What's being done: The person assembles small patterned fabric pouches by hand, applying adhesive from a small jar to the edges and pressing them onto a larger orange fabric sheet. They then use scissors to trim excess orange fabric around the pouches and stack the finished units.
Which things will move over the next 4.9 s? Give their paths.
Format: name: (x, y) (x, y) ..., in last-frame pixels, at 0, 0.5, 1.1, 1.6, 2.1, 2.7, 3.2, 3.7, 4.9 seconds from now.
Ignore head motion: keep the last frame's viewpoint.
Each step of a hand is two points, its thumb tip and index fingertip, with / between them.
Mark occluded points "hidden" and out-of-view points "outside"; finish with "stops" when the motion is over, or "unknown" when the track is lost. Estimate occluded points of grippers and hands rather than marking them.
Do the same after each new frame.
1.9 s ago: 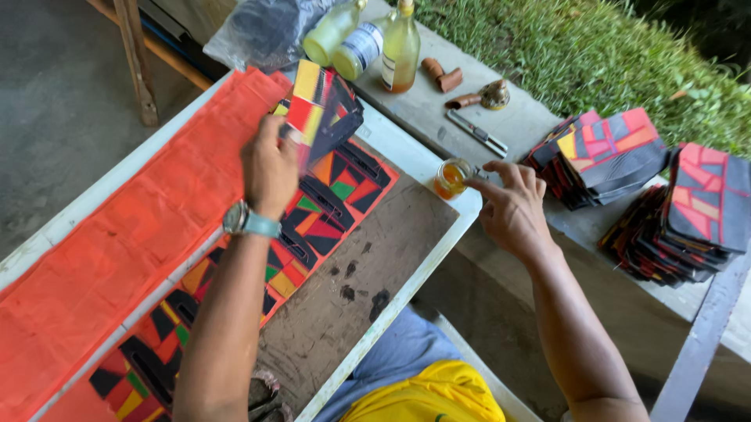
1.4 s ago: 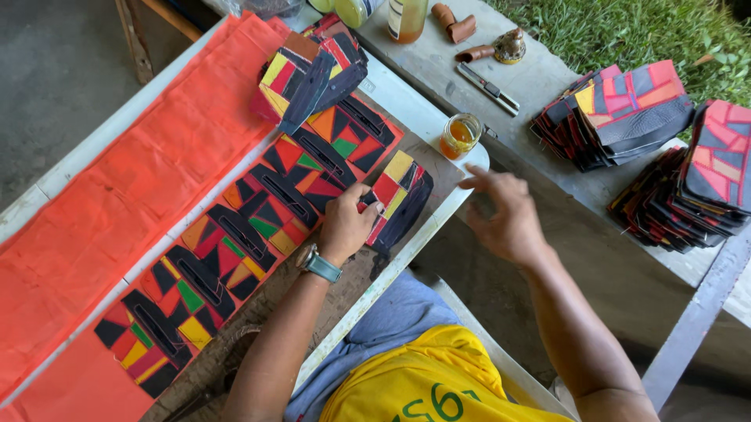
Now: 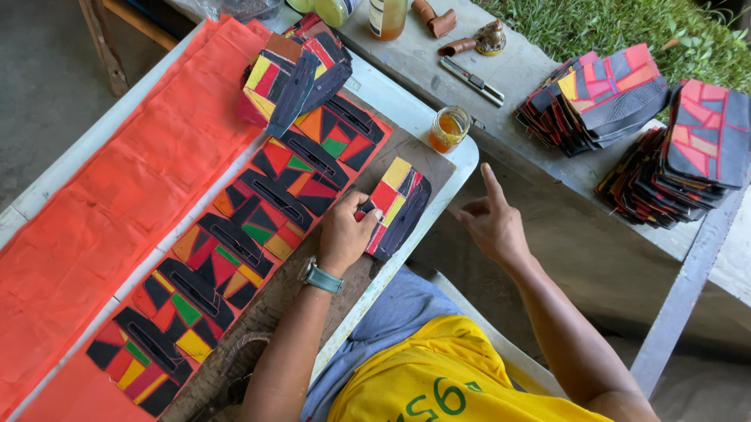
patchwork pouch panel: (395, 207) (391, 209) (393, 209) (391, 204) (343, 176) (392, 180) (377, 190) (377, 190) (410, 190)
left hand: (380, 208)/(369, 196) (379, 212)/(369, 203) (378, 212)/(367, 200) (376, 208)/(365, 195) (321, 193)/(311, 187) (387, 200)/(359, 159) (479, 205)/(472, 203) (491, 237)/(479, 221) (396, 210)/(394, 177)
right hand: (459, 214)/(489, 164) (418, 202)/(413, 167) (512, 189)/(524, 153) (456, 220)/(428, 194) (487, 222)/(486, 187) (490, 203)/(517, 158) (514, 196)/(544, 148) (531, 173)/(560, 132) (482, 228)/(461, 176)

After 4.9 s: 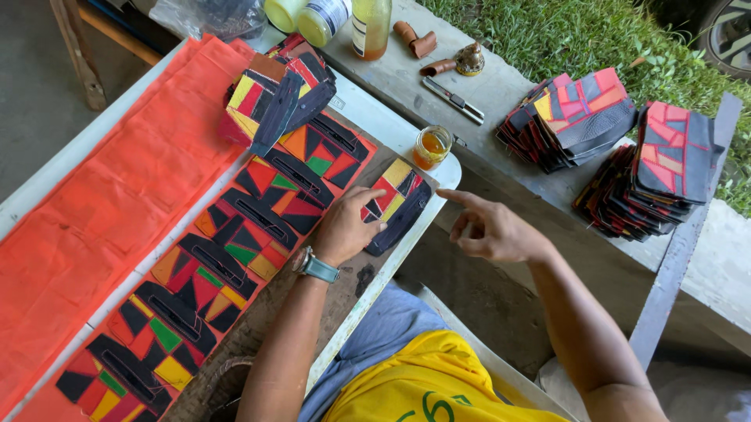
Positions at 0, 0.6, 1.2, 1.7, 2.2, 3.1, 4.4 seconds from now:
patchwork pouch panel: (397, 204) (395, 201) (396, 198) (397, 192) (396, 194) (370, 202) (371, 186)
left hand: (383, 224)/(381, 190) (384, 220)/(380, 187) (383, 218)/(382, 185) (379, 213)/(383, 180) (379, 213)/(381, 180) (361, 238)/(345, 208) (381, 223)/(385, 199)
right hand: (469, 240)/(447, 189) (447, 239)/(424, 204) (461, 153)/(429, 139) (457, 248)/(432, 187) (434, 270)/(410, 211) (446, 164)/(441, 143) (427, 271)/(410, 213)

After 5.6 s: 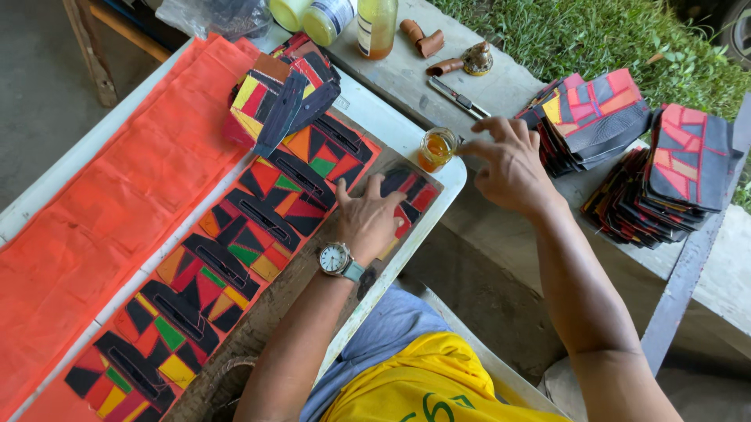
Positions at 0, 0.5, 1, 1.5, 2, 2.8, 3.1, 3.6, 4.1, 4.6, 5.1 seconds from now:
patchwork pouch panel: (405, 202) (398, 212) (400, 210) (406, 207) (401, 208) (404, 202) (412, 209) (415, 232) (397, 199) (389, 196) (387, 196)
left hand: (402, 219)/(401, 195) (393, 230)/(398, 199) (396, 227)/(400, 197) (396, 232)/(402, 197) (391, 233)/(400, 196) (402, 216)/(390, 165) (417, 209)/(396, 163) (416, 212)/(399, 175) (389, 203)/(365, 182) (379, 201)/(354, 183) (380, 200)/(355, 186)
right hand: (489, 177)/(462, 155) (460, 248)/(436, 193) (444, 236)/(435, 210) (469, 166)/(443, 148) (460, 269)/(441, 193) (430, 282)/(397, 249) (443, 290)/(408, 258) (406, 380)/(373, 353) (466, 170)/(454, 145) (458, 172)/(452, 157) (454, 255)/(431, 214)

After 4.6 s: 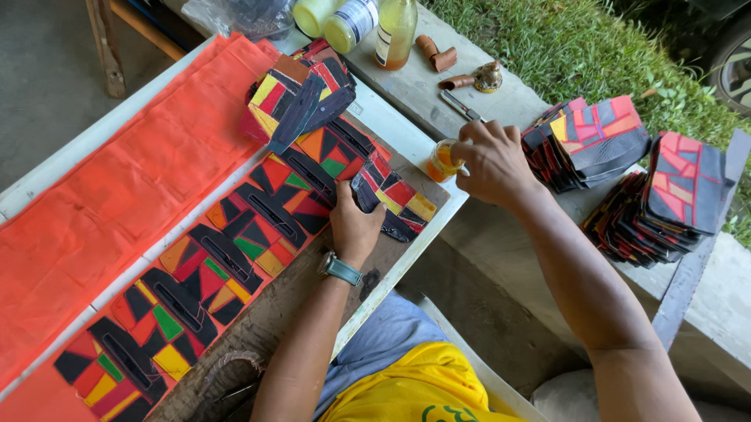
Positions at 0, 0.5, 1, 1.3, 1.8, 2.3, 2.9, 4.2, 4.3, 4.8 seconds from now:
patchwork pouch panel: (393, 198) (391, 198) (390, 195) (389, 199) (343, 216) (175, 325) outside outside outside outside
scissors with wrapped handles: (235, 390) (235, 390) (235, 390) (235, 390) (235, 390) (235, 390) (235, 390) (235, 390) (235, 390) outside
left hand: (383, 203)/(359, 184) (384, 201)/(360, 187) (381, 199)/(357, 183) (381, 202)/(357, 185) (342, 216)/(324, 203) (182, 333)/(147, 315) outside outside outside outside
right hand: (462, 178)/(457, 163) (454, 260)/(434, 219) (440, 295)/(413, 226) (434, 272)/(410, 234) (395, 234)/(400, 195) (247, 307)/(243, 245) (256, 350)/(235, 286) (254, 340)/(230, 294) (254, 339)/(230, 293) outside/(167, 408)

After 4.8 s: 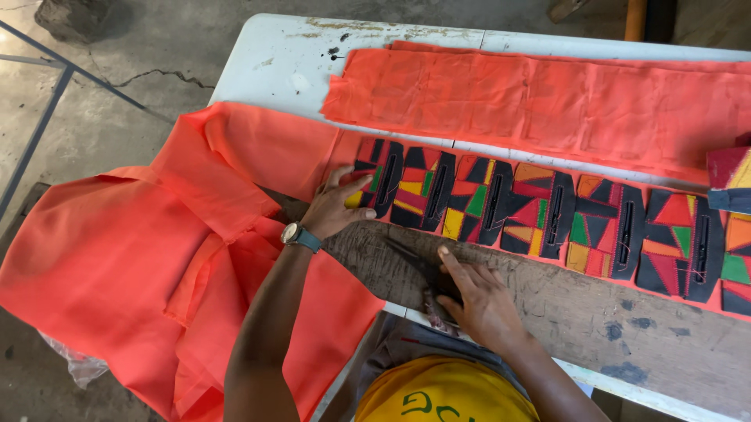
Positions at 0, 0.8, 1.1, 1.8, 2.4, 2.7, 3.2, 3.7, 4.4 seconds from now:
scissors with wrapped handles: (434, 277) (493, 300) stops
left hand: (373, 215)/(367, 179) (320, 169)/(345, 178) (322, 159)/(343, 171) (339, 106)/(355, 118) (408, 108)/(418, 123) (395, 119)/(413, 132) (372, 159)/(390, 167) (363, 172)/(380, 180) (343, 144)/(355, 156)
right hand: (438, 300)/(447, 243) (508, 243)/(542, 195) (511, 243)/(546, 197) (510, 251)/(542, 203) (508, 251)/(539, 201) (509, 245)/(542, 200) (512, 245)/(545, 199) (513, 244)/(544, 199) (516, 239)/(547, 197)

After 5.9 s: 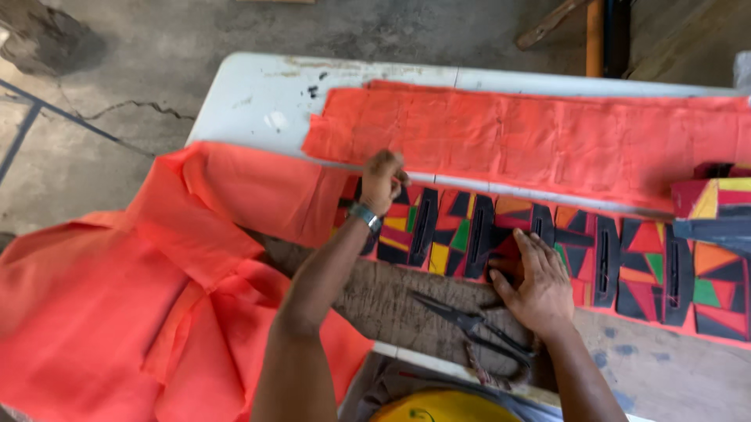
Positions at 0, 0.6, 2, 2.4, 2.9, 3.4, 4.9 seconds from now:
scissors with wrapped handles: (475, 329) (475, 329) (345, 327) (329, 287) (336, 276) (342, 256) (349, 231)
long orange fabric strip with panels: (279, 191) (279, 191) (275, 188) (280, 186) (281, 184) (291, 181) (283, 191)
left hand: (394, 145)/(398, 158) (351, 201)/(357, 204) (228, 183)/(208, 157) (228, 185)/(200, 160) (227, 181)/(199, 157) (233, 181)/(205, 156) (226, 183)/(198, 162)
right hand: (493, 273)/(520, 228) (517, 288)/(543, 249) (352, 323)/(327, 323) (327, 267)/(306, 268) (337, 259)/(312, 271) (348, 236)/(318, 251) (358, 211)/(330, 229)

